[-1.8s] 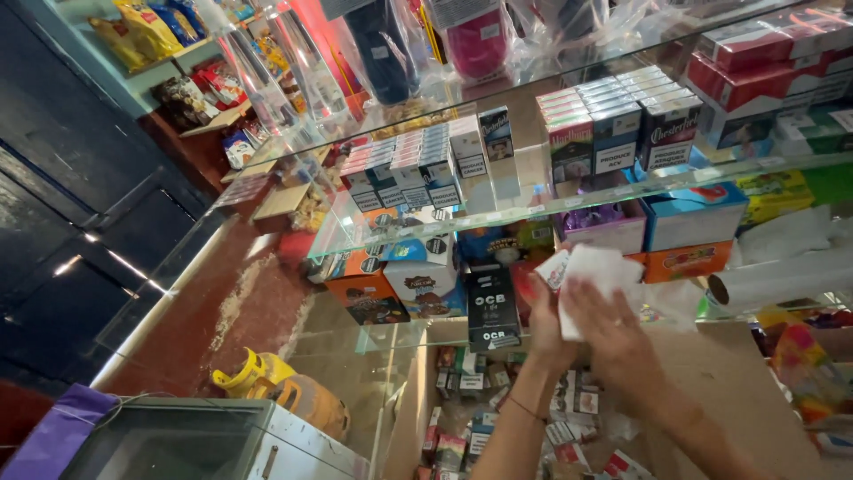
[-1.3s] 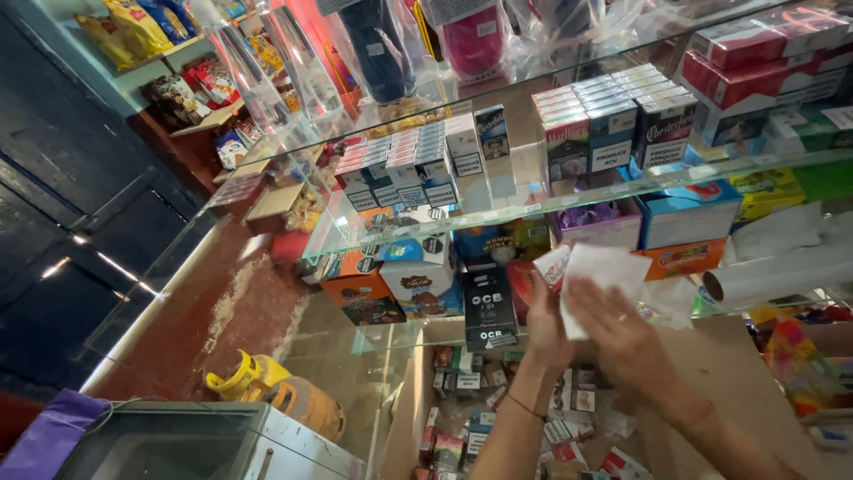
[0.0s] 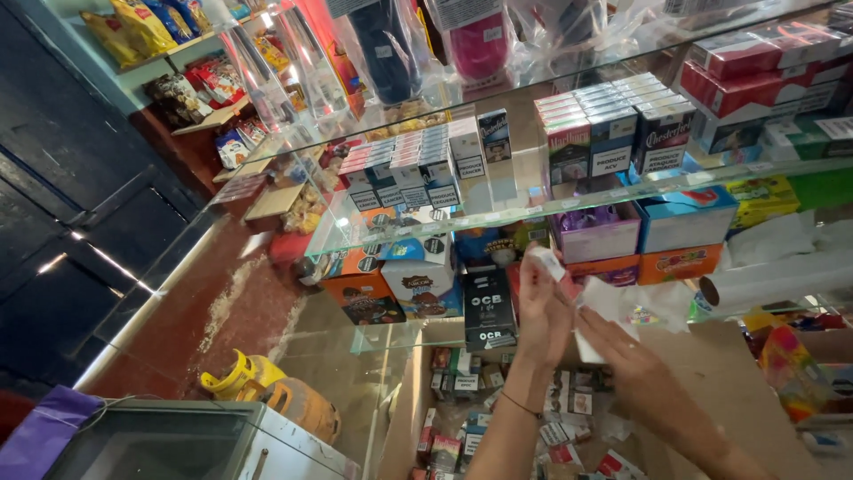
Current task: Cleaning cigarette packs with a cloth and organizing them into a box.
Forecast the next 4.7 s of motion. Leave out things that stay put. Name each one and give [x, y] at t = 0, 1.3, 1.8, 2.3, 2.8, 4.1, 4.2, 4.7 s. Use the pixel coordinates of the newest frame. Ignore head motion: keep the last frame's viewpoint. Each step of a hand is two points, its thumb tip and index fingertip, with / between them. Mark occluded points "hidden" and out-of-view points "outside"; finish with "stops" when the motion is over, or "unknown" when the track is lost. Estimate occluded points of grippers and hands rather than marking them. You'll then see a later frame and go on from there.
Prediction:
white cleaning cloth: [602, 315] [599, 285] [584, 276] [580, 367] [564, 399] stops
red and white cigarette pack: [550, 269] [568, 266] [540, 254] [509, 241] [468, 146] stops
left hand: [547, 271]/[540, 245] [565, 281]/[562, 251] [603, 286]/[593, 261] [522, 234]/[513, 225] [453, 156]/[479, 134] [518, 444]/[493, 444] [480, 450]/[475, 450] [508, 448]/[504, 440]
right hand: [624, 384]/[576, 317] [608, 331]/[570, 303] [585, 288]/[566, 273] [597, 355]/[584, 344] [568, 383]/[552, 381] stops

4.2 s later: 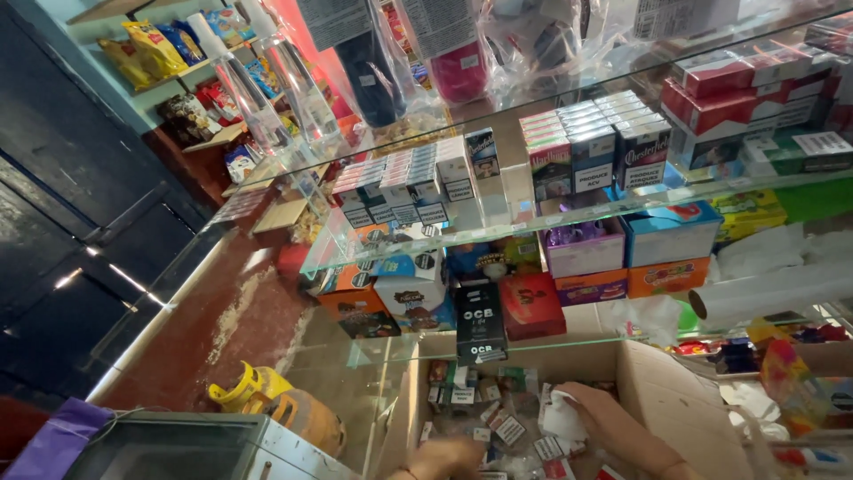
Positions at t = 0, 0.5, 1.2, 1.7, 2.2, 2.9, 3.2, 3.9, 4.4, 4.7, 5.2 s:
white cleaning cloth: [560, 416] [561, 417] [635, 311] [600, 289] [581, 275] [666, 316] [658, 327] [609, 333] [588, 302] [605, 347] [575, 297]
red and white cigarette pack: hidden hidden [546, 278] [552, 291] [569, 298] [594, 307] [617, 323] [575, 292] [572, 293] stops
left hand: [477, 468]/[472, 468] [502, 466]/[501, 457] [525, 282]/[520, 262] [529, 277]/[541, 256] [539, 283]/[574, 276] [568, 285]/[611, 280] [595, 299]/[629, 296] [569, 287]/[582, 283] [585, 294]/[590, 284] [560, 285]/[563, 271] [547, 289]/[583, 266]
right hand: [564, 397]/[549, 395] [565, 399]/[552, 394] [663, 309]/[650, 300] [591, 325]/[564, 293] [553, 321]/[532, 288] [691, 308]/[683, 321] [631, 330]/[637, 312] [610, 354]/[582, 317] [592, 332]/[584, 280] [626, 382]/[597, 321] [559, 331]/[569, 281]

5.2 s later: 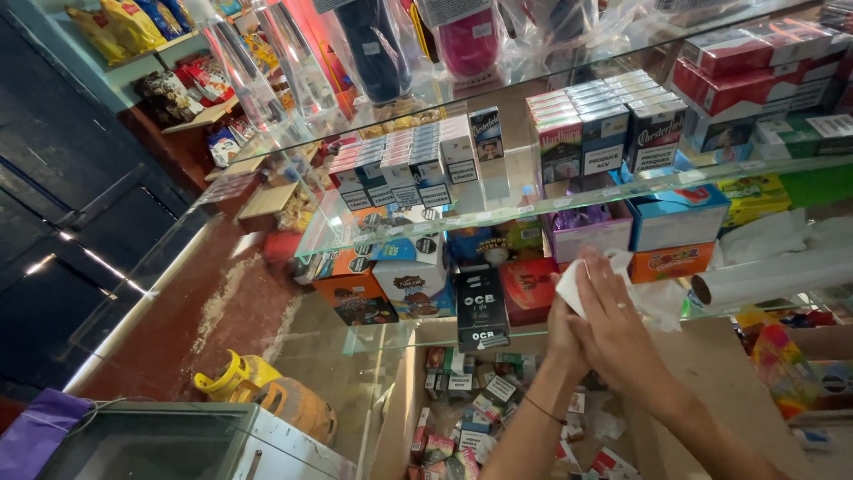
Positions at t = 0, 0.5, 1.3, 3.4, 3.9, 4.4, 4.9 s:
white cleaning cloth: [581, 283] [606, 299] [558, 377] [596, 353] [619, 311] [686, 248] [609, 279]
red and white cigarette pack: [572, 283] [570, 277] [492, 206] [464, 159] stops
dark purple cigarette pack: hidden hidden hidden hidden [596, 297] [647, 294] [609, 256]
left hand: [552, 275]/[588, 251] [540, 270]/[570, 246] [511, 203]/[476, 189] [623, 438]/[588, 449] [582, 257]/[574, 258] [659, 304]/[661, 270] [552, 265]/[609, 262]
right hand: [565, 317]/[576, 266] [604, 336]/[571, 311] [599, 399]/[547, 361] [608, 351]/[598, 330] [611, 298]/[593, 283] [696, 242]/[662, 248] [569, 323]/[560, 279]

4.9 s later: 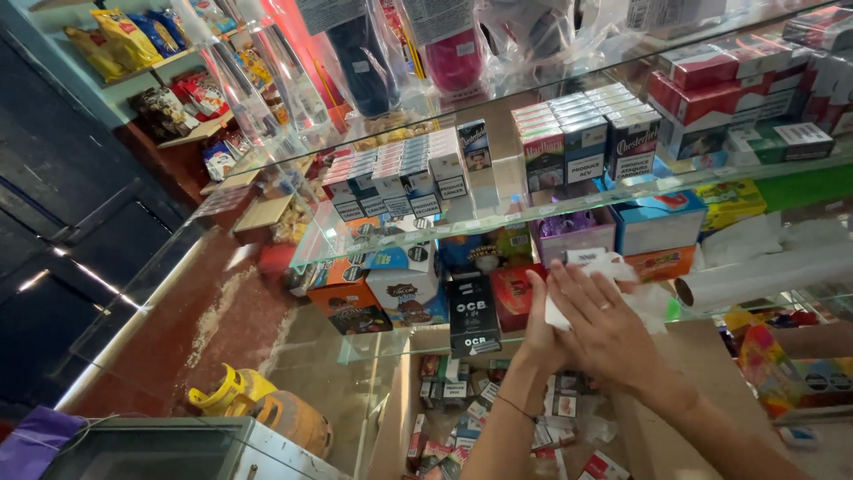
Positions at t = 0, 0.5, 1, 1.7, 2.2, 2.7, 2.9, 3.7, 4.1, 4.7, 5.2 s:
white cleaning cloth: [586, 280] [584, 295] [602, 321] [574, 301] [593, 296] [583, 274] [591, 297] [602, 277] [615, 279] hidden hidden
dark purple cigarette pack: [586, 259] [581, 264] [552, 274] [551, 261] [552, 272] [549, 264] [550, 270] [564, 275] [571, 276] [584, 283] [641, 155]
left hand: [533, 269]/[587, 264] [545, 273]/[574, 249] [541, 270]/[545, 241] [546, 273]/[535, 245] [546, 273]/[547, 257] [518, 261]/[555, 246] [518, 269]/[533, 242] [537, 272]/[564, 260] [556, 278]/[528, 253] [598, 302]/[554, 267] [553, 280]/[562, 258]
right hand: [550, 324]/[540, 282] [565, 316]/[567, 274] [615, 337]/[606, 312] [585, 335]/[558, 288] [600, 317]/[569, 294] [557, 308]/[537, 280] [607, 330]/[566, 299] [616, 302]/[591, 277] [632, 294]/[612, 266] [605, 311]/[626, 254] [688, 169]/[701, 140]

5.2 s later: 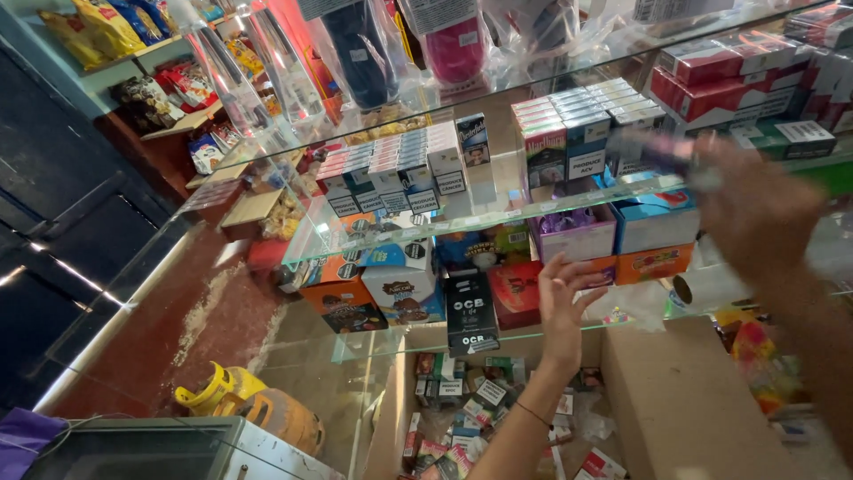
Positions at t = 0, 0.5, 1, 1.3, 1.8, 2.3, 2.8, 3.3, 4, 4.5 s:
white cleaning cloth: hidden hidden hidden hidden [655, 323] [588, 370] [635, 319] [594, 283] [590, 272] [587, 274]
dark purple cigarette pack: [649, 151] [622, 92] [611, 82] stops
beige cigarette pack: hidden hidden hidden hidden hidden hidden [583, 382] [548, 289] [550, 294] [540, 291]
left hand: [557, 278]/[566, 255] [544, 278]/[561, 255] [540, 278]/[563, 255] [559, 276]/[580, 264] [606, 383]/[603, 370] [537, 465]/[545, 453] [586, 400]/[561, 400] [542, 282]/[548, 270] [535, 292]/[539, 276] [526, 288]/[533, 267]
right hand: [696, 165]/[711, 135] [652, 85]/[643, 58] [637, 89]/[616, 78] [638, 92]/[627, 62] [677, 298]/[659, 294] [584, 344]/[574, 341] [637, 319]/[634, 292] [588, 305]/[578, 276] [564, 305]/[553, 272] [558, 317]/[541, 278]

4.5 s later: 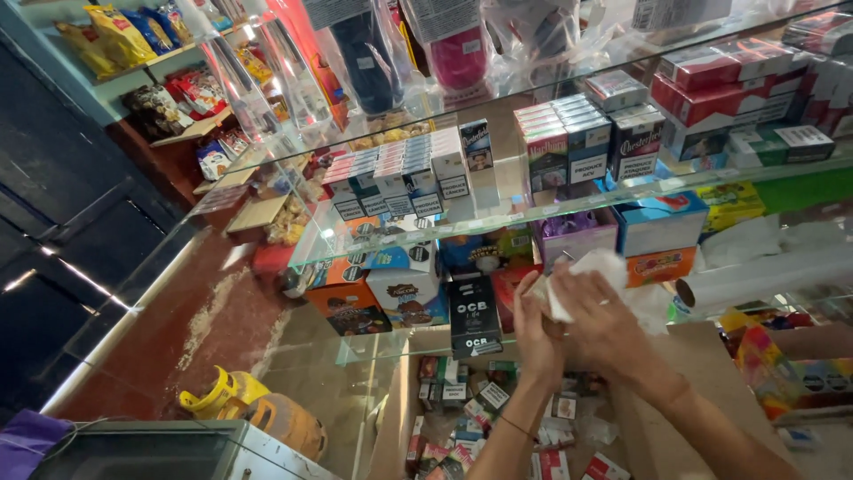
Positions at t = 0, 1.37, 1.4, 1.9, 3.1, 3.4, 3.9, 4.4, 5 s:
white cleaning cloth: [586, 277] [589, 320] [581, 315] [555, 300] [570, 285] [569, 288] [581, 302] [604, 312] [602, 299]
beige cigarette pack: [541, 295] [563, 319] [559, 321] [557, 328] [555, 316] [563, 325] [565, 331] [564, 297] [568, 309]
left hand: [527, 292]/[534, 271] [550, 289]/[559, 281] [548, 289]/[555, 278] [530, 293]/[556, 274] [553, 283]/[571, 271] [554, 298]/[551, 266] [564, 299]/[564, 266] [583, 306]/[571, 278] [586, 314]/[571, 293]
right hand: [559, 320]/[542, 282] [591, 335]/[570, 305] [581, 332]/[567, 302] [557, 314]/[548, 276] [544, 353]/[551, 277] [562, 348]/[574, 276] [567, 334]/[580, 283] [621, 322]/[617, 292] [620, 310]/[598, 288]

